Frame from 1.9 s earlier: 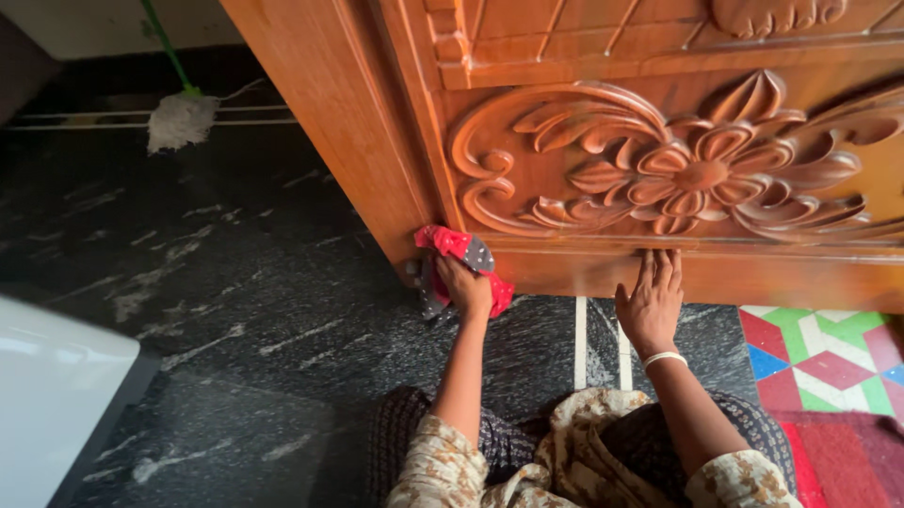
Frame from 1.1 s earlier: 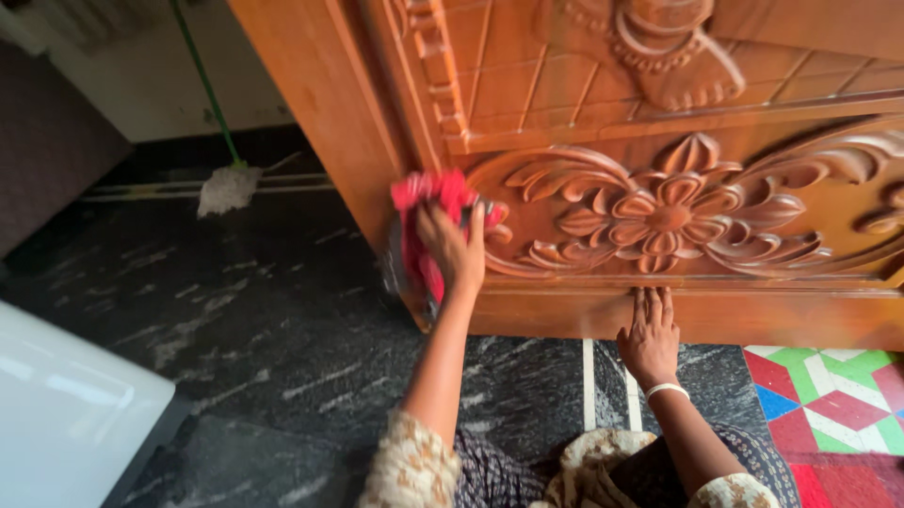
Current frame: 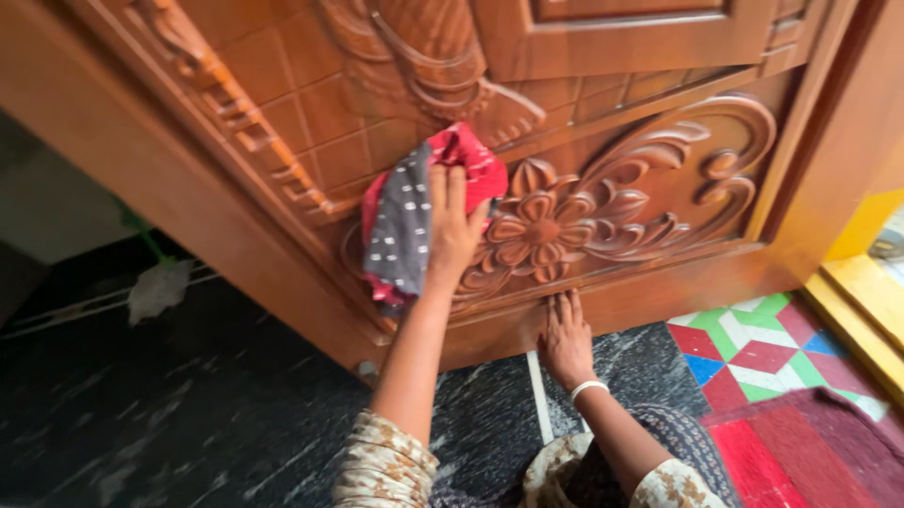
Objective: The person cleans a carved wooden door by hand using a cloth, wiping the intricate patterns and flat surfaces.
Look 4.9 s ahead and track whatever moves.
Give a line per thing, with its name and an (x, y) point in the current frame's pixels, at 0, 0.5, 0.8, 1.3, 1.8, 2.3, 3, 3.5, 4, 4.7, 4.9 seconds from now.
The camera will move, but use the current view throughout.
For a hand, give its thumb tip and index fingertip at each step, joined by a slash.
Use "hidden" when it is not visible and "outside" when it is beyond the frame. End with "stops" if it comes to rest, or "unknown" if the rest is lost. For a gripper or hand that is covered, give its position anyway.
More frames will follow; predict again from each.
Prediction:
red and grey dotted cloth: (421, 205) (537, 176) (623, 149) (648, 183) (560, 217) (613, 177) (574, 278) (552, 138) (631, 143) (582, 195) (604, 155)
left hand: (487, 200)/(456, 166) (601, 181)/(586, 134) (695, 161)/(695, 101) (648, 183)/(660, 140) (593, 233)/(597, 189) (666, 193)/(671, 140) (565, 273)/(575, 244) (423, 216)/(387, 171) (418, 210)/(379, 182) stops
right hand: (543, 336)/(554, 293) (546, 337)/(559, 297) (544, 332)/(553, 300) (545, 328)/(558, 297) (544, 337)/(562, 298) (548, 326)/(558, 294) (574, 279)/(583, 246) (538, 130)/(542, 71) (594, 152)/(595, 116) (567, 158)/(553, 136) (580, 154)/(569, 124)

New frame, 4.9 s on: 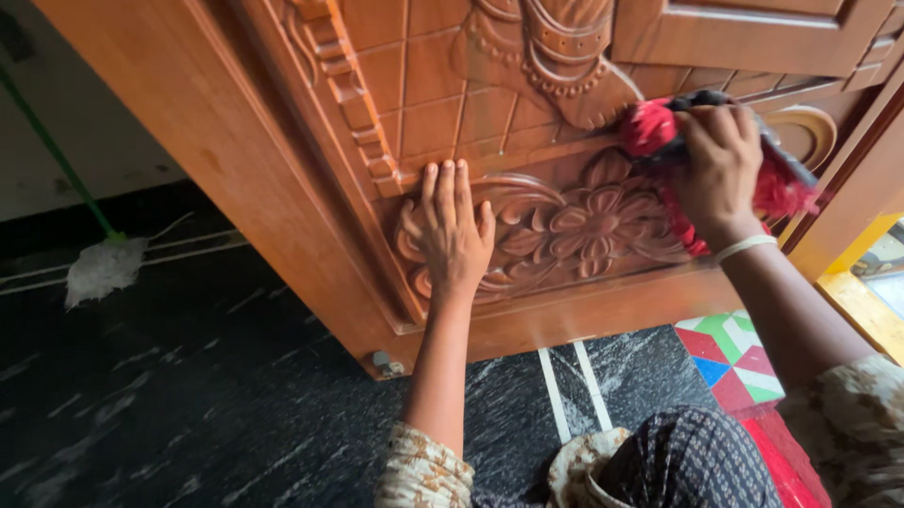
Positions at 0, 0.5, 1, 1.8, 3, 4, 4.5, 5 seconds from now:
red and grey dotted cloth: (706, 158) (486, 194) (625, 188) (786, 145) (639, 187) (519, 174) (580, 104) (664, 7)
left hand: (485, 204)/(459, 165) (441, 234)/(430, 181) (452, 220)/(428, 178) (441, 220)/(417, 175) (443, 219)/(424, 174) (448, 221)/(426, 179) (443, 220)/(424, 177) (452, 219)/(433, 176)
right hand: (675, 154)/(673, 122) (478, 179)/(466, 148) (592, 173)/(567, 142) (736, 130)/(736, 96) (610, 163)/(590, 138) (487, 208)/(479, 153) unknown

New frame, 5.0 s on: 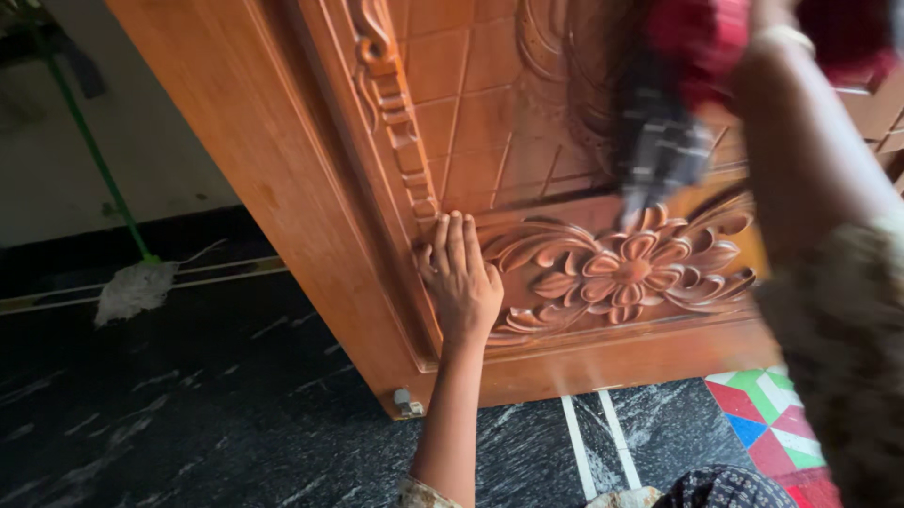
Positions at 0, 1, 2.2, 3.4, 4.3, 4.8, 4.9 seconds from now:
red and grey dotted cloth: (692, 71) (587, 209) (606, 370) (650, 372) (699, 370) (581, 397) (569, 401)
left hand: (482, 260)/(466, 217) (475, 261)/(459, 218) (492, 250)/(468, 219) (657, 412)/(643, 389) (621, 372)/(621, 357) (551, 385)/(567, 377) (534, 384)/(548, 375)
right hand: (525, 41)/outside (572, 234)/(561, 171) (640, 365)/(611, 347) (666, 343)/(641, 325) (749, 354)/(718, 332) (566, 398)/(553, 389) (566, 401)/(550, 395)

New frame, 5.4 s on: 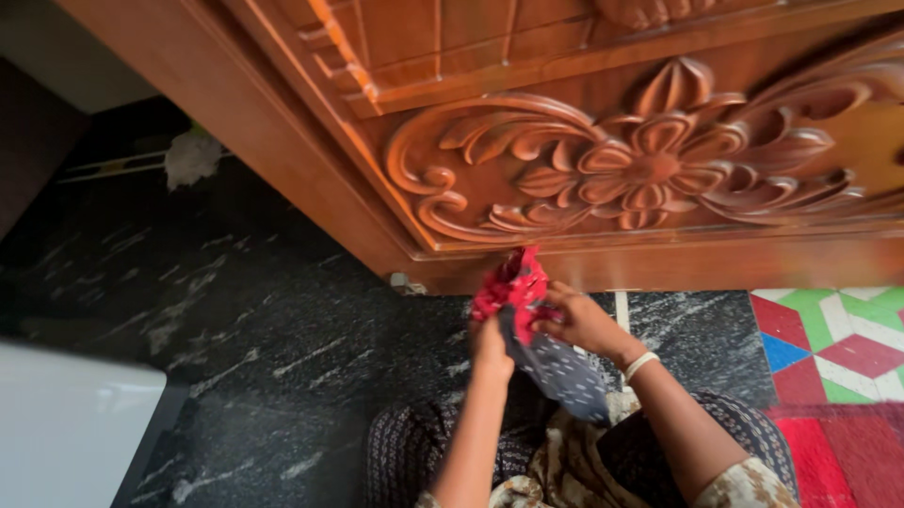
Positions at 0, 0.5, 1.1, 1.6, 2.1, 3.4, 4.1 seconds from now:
red and grey dotted cloth: (525, 313) (391, 257) (416, 270) (320, 158) (265, 32) outside outside
left hand: (509, 298)/(497, 275) (413, 250)/(386, 243) (437, 254)/(409, 248) (376, 150)/(343, 139) (381, 86)/(343, 44) outside outside
right hand: (536, 328)/(532, 302) (552, 325)/(545, 296) (557, 329)/(550, 301) (563, 322)/(557, 304) (605, 261)/(615, 226) (596, 270)/(604, 227) (598, 273)/(603, 229)

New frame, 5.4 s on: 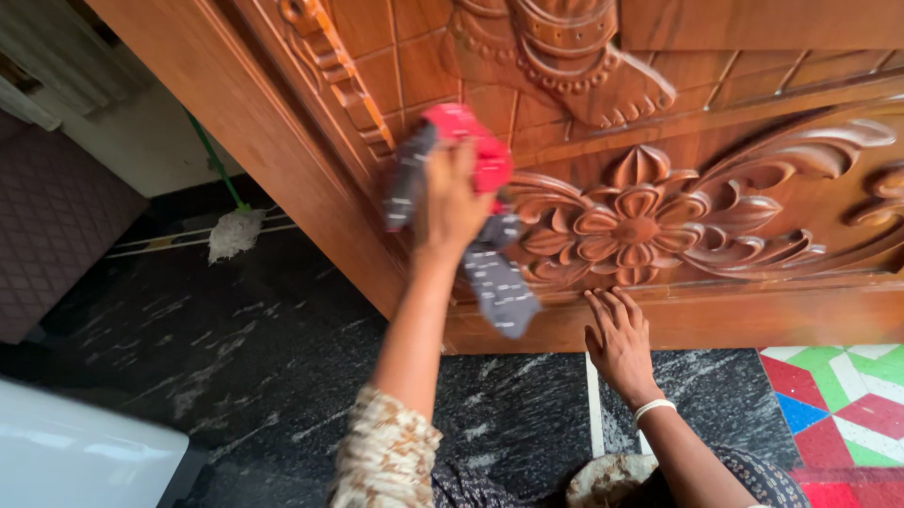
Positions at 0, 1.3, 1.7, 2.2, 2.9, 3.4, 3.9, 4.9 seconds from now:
red and grey dotted cloth: (459, 183) (688, 149) (514, 184) (509, 198) (552, 183) (684, 155) (646, 180) (761, 139)
left hand: (490, 187)/(474, 139) (738, 151)/(749, 121) (550, 189)/(554, 142) (536, 214)/(517, 147) (576, 182)/(588, 149) (718, 145)/(730, 115) (655, 161)/(677, 125) (799, 132)/(817, 97)
right hand: (588, 329)/(589, 290) (591, 332)/(596, 302) (589, 333)/(591, 295) (587, 334)/(589, 295) (589, 336)/(592, 298) (592, 337)/(596, 308) stops

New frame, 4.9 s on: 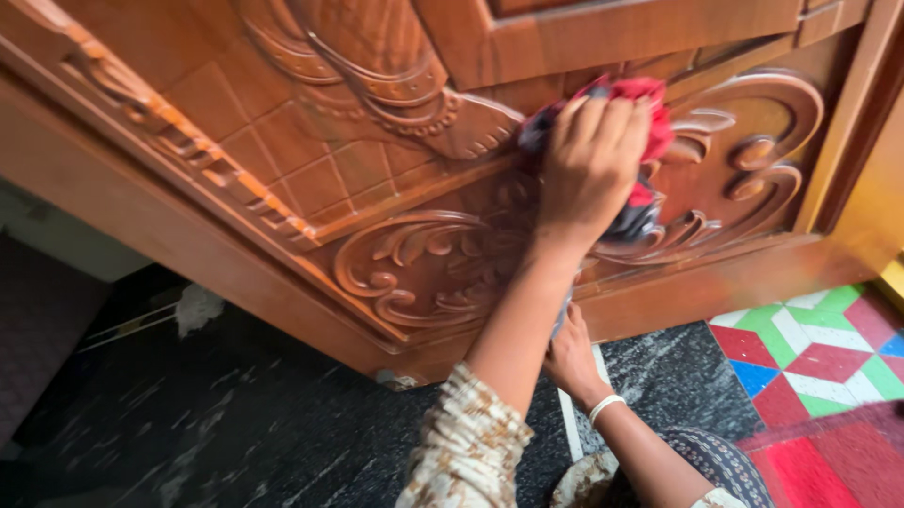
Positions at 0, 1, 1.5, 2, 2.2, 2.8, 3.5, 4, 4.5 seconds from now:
red and grey dotted cloth: (607, 141) (426, 226) (391, 246) (576, 161) (633, 136) (527, 233) (438, 262) (461, 254) (463, 256)
left hand: (636, 130)/(641, 97) (437, 205)/(434, 178) (404, 233)/(398, 203) (605, 146)/(607, 120) (657, 130)/(667, 96) (545, 232)/(556, 200) (455, 261)/(458, 234) (477, 237)/(480, 208) (483, 239)/(481, 210)

